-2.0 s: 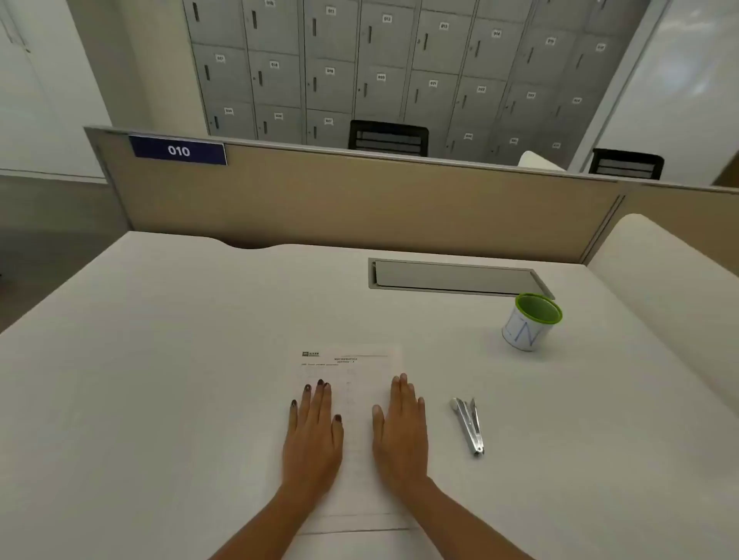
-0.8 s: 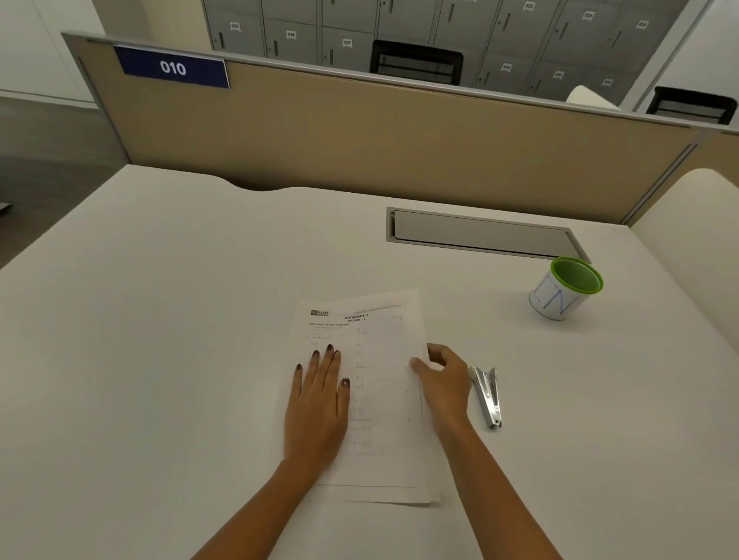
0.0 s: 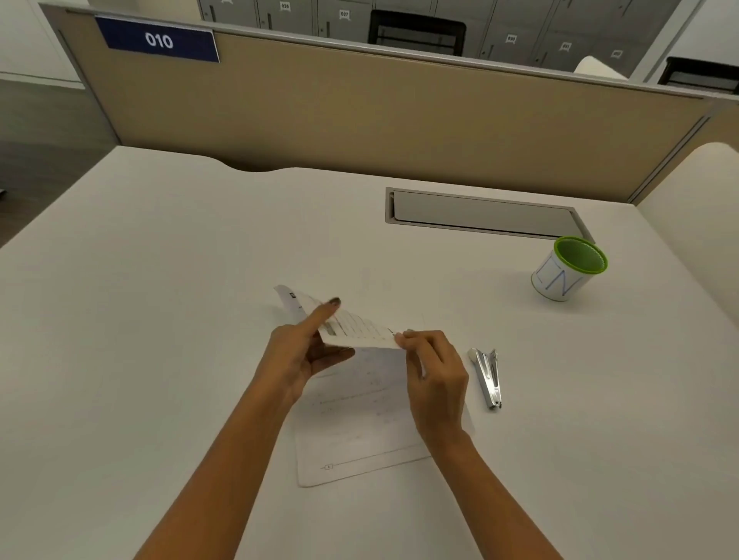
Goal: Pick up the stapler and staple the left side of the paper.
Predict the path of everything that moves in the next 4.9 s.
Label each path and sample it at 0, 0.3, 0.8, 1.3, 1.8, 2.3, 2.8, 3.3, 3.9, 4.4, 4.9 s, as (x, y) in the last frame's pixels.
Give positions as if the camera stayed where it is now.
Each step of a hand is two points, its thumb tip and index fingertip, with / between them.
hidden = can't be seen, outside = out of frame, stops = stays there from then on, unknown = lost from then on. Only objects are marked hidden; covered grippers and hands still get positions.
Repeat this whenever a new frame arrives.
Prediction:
printed white paper sheets: (367, 381) (355, 385) (341, 391) (345, 393) (347, 396) (349, 395) (350, 393) (344, 394) (329, 392) (348, 392) (345, 397)
small silver stapler: (487, 379) (487, 379) (487, 379) (482, 368) (473, 368) (428, 354) (424, 364) (427, 367) (428, 364) (426, 374) (423, 381)
left hand: (340, 306)/(341, 321) (335, 328)/(339, 326) (348, 345)/(344, 329) (347, 342)/(336, 324) (353, 347)/(348, 332) (367, 348)/(359, 330) (364, 344)/(363, 330) (384, 341)/(380, 330) (391, 343)/(381, 328) (381, 338)/(373, 323) (396, 342)/(389, 336)
right hand: (404, 342)/(404, 337) (419, 345)/(425, 324) (367, 346)/(360, 350) (474, 378)/(493, 355) (470, 368)/(482, 364) (425, 358)/(415, 340) (410, 369)/(431, 346) (417, 364)/(414, 350) (420, 356)/(410, 349) (429, 364)/(418, 359) (397, 381)/(414, 345)

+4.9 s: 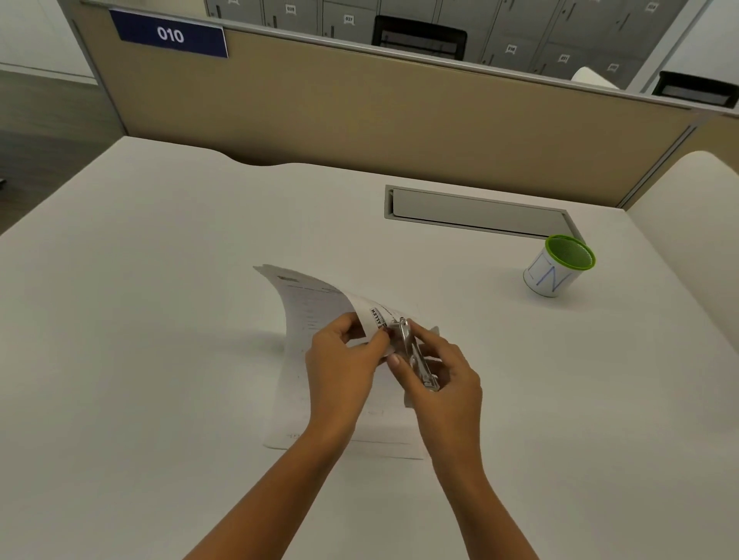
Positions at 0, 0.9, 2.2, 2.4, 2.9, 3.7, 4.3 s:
printed white paper sheets: (344, 363) (319, 357) (311, 342) (303, 338) (307, 315) (330, 342) (331, 342)
small silver stapler: (417, 356) (413, 347) (407, 347) (410, 343) (415, 344) (419, 334) (421, 334)
left hand: (392, 319)/(386, 312) (386, 316)/(377, 305) (389, 308)/(383, 298) (386, 307)/(382, 298) (382, 304)/(377, 297) (384, 304)/(368, 290) (389, 305)/(376, 290)
right hand: (393, 356)/(410, 324) (400, 339)/(405, 310) (404, 323)/(393, 309) (406, 318)/(386, 316) (415, 318)/(389, 319) (395, 332)/(410, 296) (398, 334)/(411, 298)

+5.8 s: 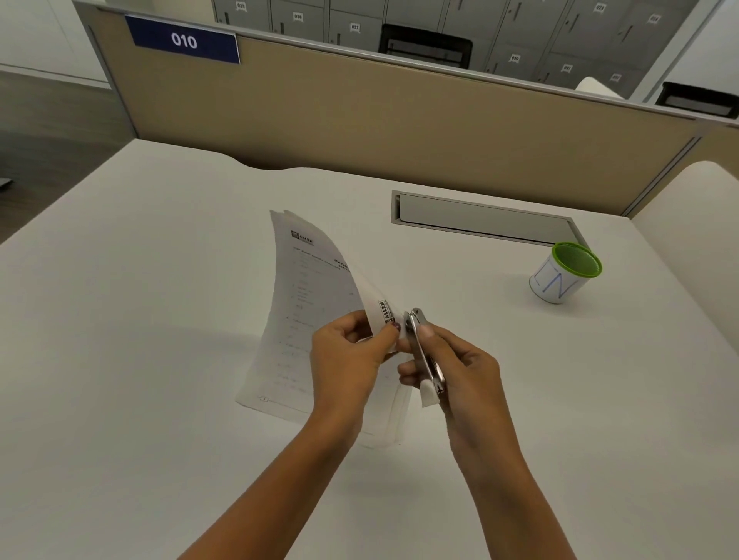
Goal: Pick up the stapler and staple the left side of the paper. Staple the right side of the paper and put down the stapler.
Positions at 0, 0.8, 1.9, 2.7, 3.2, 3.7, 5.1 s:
printed white paper sheets: (323, 333) (331, 334) (336, 346) (341, 351) (349, 361) (347, 374) (315, 345)
small silver stapler: (426, 356) (447, 353) (435, 345) (433, 338) (460, 340) (433, 368) (426, 327)
left hand: (398, 317)/(395, 314) (390, 323)/(386, 313) (391, 315)/(381, 299) (398, 314)/(384, 303) (377, 321)/(371, 305) (380, 324)/(382, 314) (383, 299)/(361, 297)
right hand: (423, 328)/(408, 319) (441, 336)/(407, 330) (424, 322)/(418, 315) (413, 331)/(415, 307) (452, 313)/(437, 318) (421, 334)/(415, 341) (407, 328)/(414, 302)

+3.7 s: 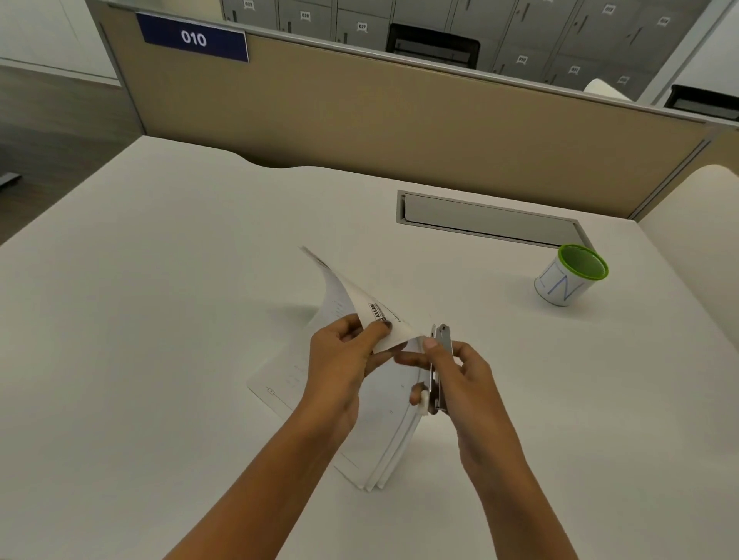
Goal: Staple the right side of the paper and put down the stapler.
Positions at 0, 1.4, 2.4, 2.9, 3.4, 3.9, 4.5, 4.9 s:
printed white paper sheets: (352, 372) (322, 342) (317, 344) (315, 347) (311, 351) (328, 359) (321, 361) (327, 360)
small silver stapler: (439, 367) (432, 327) (422, 328) (423, 330) (412, 333) (408, 338) (419, 327) (411, 333)
left hand: (386, 323)/(388, 312) (390, 297)/(368, 296) (381, 290)/(361, 285) (383, 298)/(363, 299) (382, 305)/(369, 301) (382, 310)/(371, 306) (382, 303)/(359, 297) (385, 310)/(371, 308)
right hand: (427, 333)/(420, 340) (413, 327)/(421, 301) (412, 325)/(415, 303) (407, 326)/(411, 301) (410, 322)/(406, 307) (405, 318)/(400, 314) (414, 327)/(403, 305) (406, 321)/(400, 308)

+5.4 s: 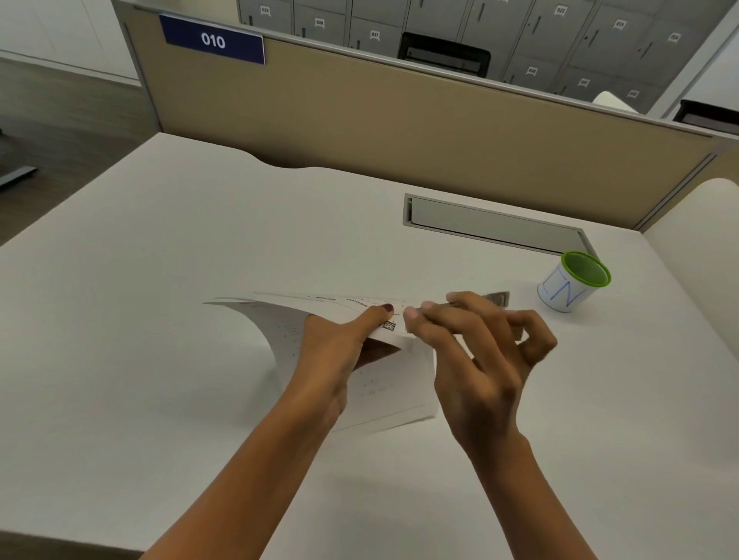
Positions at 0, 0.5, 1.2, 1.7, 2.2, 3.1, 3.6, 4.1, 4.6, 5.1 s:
printed white paper sheets: (341, 356) (333, 351) (341, 358) (332, 355) (349, 365) (351, 362) (344, 364) (347, 368) (347, 368) (355, 364)
small silver stapler: (462, 309) (424, 323) (435, 322) (426, 328) (446, 320) (464, 317) (430, 327) (423, 332) (430, 330) (433, 327)
left hand: (389, 305)/(380, 297) (392, 297)/(372, 291) (395, 308)/(379, 307) (396, 305)/(373, 300) (400, 312)/(382, 307) (408, 313)/(396, 313) (397, 307)/(377, 307) (401, 310)/(389, 312) (401, 309)/(385, 310) (413, 308)/(401, 309)
right hand: (425, 308)/(419, 305) (420, 315)/(410, 299) (434, 303)/(429, 304) (428, 315)/(413, 307) (453, 306)/(446, 307) (428, 317)/(420, 322) (435, 318)/(423, 309) (434, 321)/(417, 318) (433, 324)/(422, 316) (438, 314)/(430, 321)

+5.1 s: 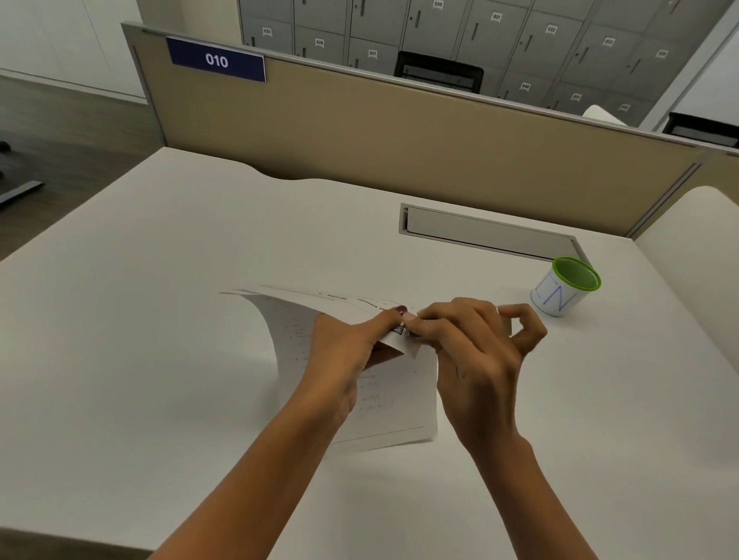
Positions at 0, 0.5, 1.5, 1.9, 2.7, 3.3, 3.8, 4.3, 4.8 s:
printed white paper sheets: (349, 361) (350, 361) (353, 358) (353, 355) (350, 362) (348, 363) (353, 366) (355, 362) (352, 404)
small silver stapler: (421, 323) (440, 320) (433, 322) (423, 322) (427, 326) (458, 322) (448, 348) (461, 340) (458, 328)
left hand: (403, 307)/(393, 309) (405, 307)/(387, 304) (408, 297)/(392, 300) (409, 299)/(402, 306) (399, 302)/(383, 305) (402, 309)/(382, 301) (399, 311)/(384, 303) (397, 278)/(397, 300) (396, 285)/(398, 285)
right hand: (426, 310)/(419, 318) (447, 308)/(439, 305) (436, 315)/(427, 309) (427, 312)/(424, 312) (431, 318)/(421, 311) (469, 312)/(462, 314) (399, 356)/(430, 312) (429, 318)/(433, 311) (413, 313)/(417, 310)

